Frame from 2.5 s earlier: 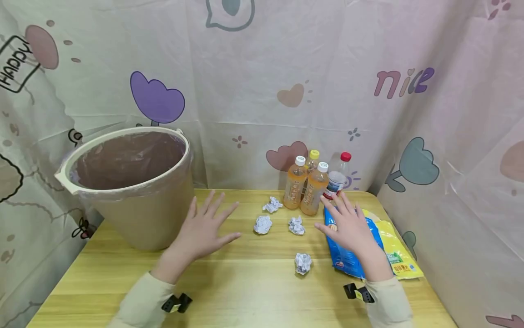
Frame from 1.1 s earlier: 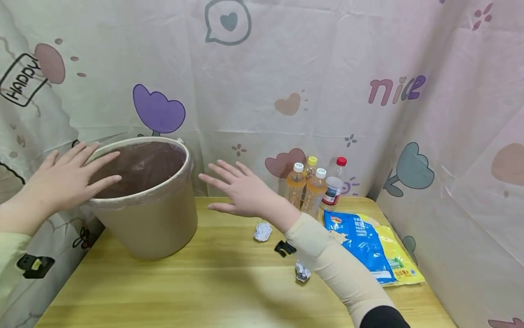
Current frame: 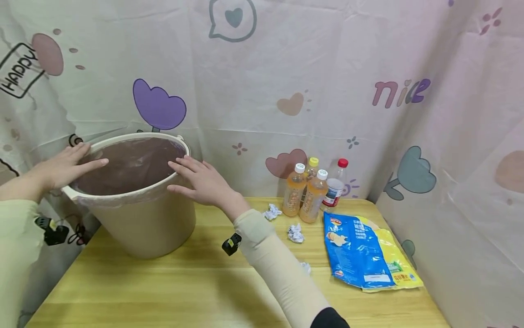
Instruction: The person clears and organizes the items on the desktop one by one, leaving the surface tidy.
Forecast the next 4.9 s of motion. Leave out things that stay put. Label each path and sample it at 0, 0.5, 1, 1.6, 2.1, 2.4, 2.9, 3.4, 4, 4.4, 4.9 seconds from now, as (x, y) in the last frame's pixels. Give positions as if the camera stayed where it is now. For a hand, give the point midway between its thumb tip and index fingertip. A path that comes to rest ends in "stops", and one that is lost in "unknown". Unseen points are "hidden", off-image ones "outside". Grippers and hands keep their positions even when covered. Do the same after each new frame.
beige trash bin with plastic liner: (138, 195) (141, 196) (149, 199) (168, 203) (186, 207) (195, 206) (201, 205) stops
left hand: (83, 149) (84, 150) (93, 153) (116, 158) (138, 160) (150, 159) (160, 156) unknown
right hand: (160, 176) (166, 175) (177, 177) (198, 183) (219, 189) (228, 191) (234, 190) (244, 196) (284, 217) (299, 233) (300, 258)

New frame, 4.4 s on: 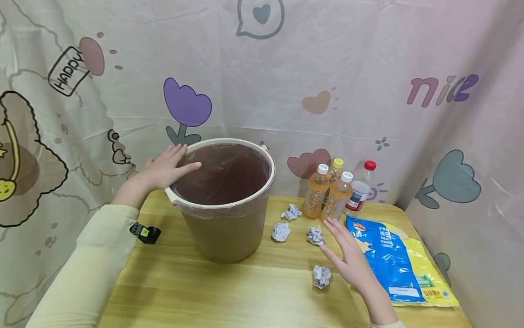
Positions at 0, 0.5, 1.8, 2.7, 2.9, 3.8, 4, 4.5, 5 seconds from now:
crumpled white paper ball: (322, 277) (322, 277) (319, 280) (314, 274) (315, 270) (310, 251) (307, 244) (306, 227) (304, 207)
right hand: (318, 236) (319, 261) (314, 285) (311, 282) (311, 279) (308, 257) (307, 252) (306, 233) (307, 212)

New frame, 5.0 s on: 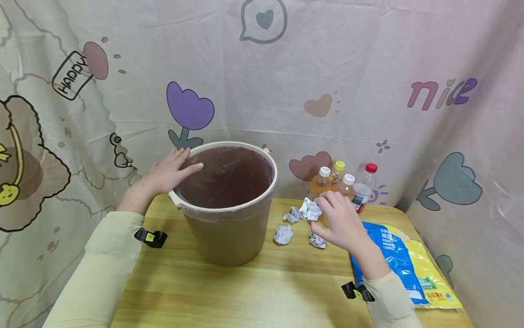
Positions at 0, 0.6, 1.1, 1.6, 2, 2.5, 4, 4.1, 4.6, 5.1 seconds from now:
crumpled white paper ball: (310, 210) (297, 192) (282, 177) (271, 154) (262, 136) (244, 128) hidden hidden hidden hidden
right hand: (310, 215) (297, 196) (281, 180) (271, 157) (262, 139) (243, 131) (235, 144) (237, 144) (253, 149) (267, 158)

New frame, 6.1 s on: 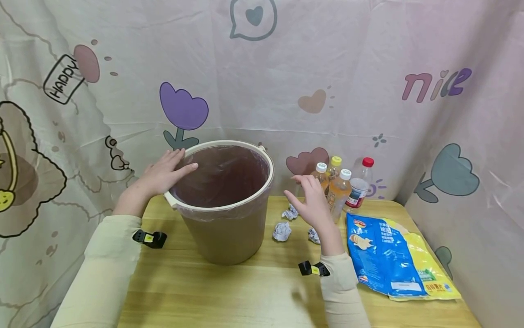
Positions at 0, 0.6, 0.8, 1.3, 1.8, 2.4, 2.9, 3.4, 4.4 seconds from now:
right hand: (283, 186) (286, 209) (286, 213) (283, 223) (279, 230) (275, 232) (276, 235) (278, 238) (283, 229)

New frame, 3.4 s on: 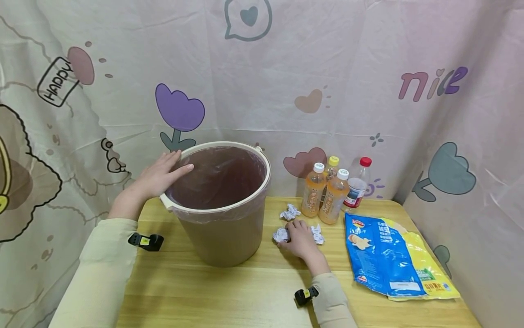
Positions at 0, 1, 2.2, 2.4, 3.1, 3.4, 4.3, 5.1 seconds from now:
crumpled white paper ball: (281, 235) (285, 226) (291, 217) (291, 216) (288, 209) (288, 201) (287, 180) (270, 166)
right hand: (277, 238) (281, 230) (286, 221) (287, 221) (283, 213) (284, 204) (286, 183) (266, 169)

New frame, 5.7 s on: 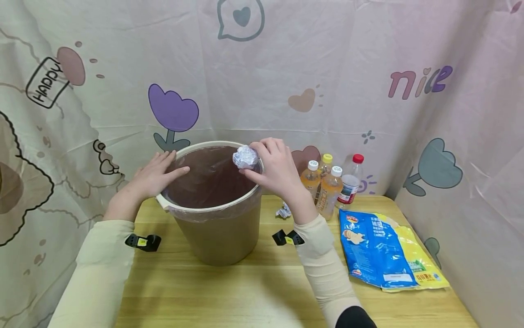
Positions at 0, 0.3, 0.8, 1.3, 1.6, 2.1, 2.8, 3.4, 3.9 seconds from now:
crumpled white paper ball: (245, 158) (236, 157) (224, 164) (216, 167) hidden hidden hidden hidden hidden
right hand: (241, 160) (231, 160) (218, 166) (211, 170) (211, 171) (211, 169) (231, 169) (259, 176) (278, 189)

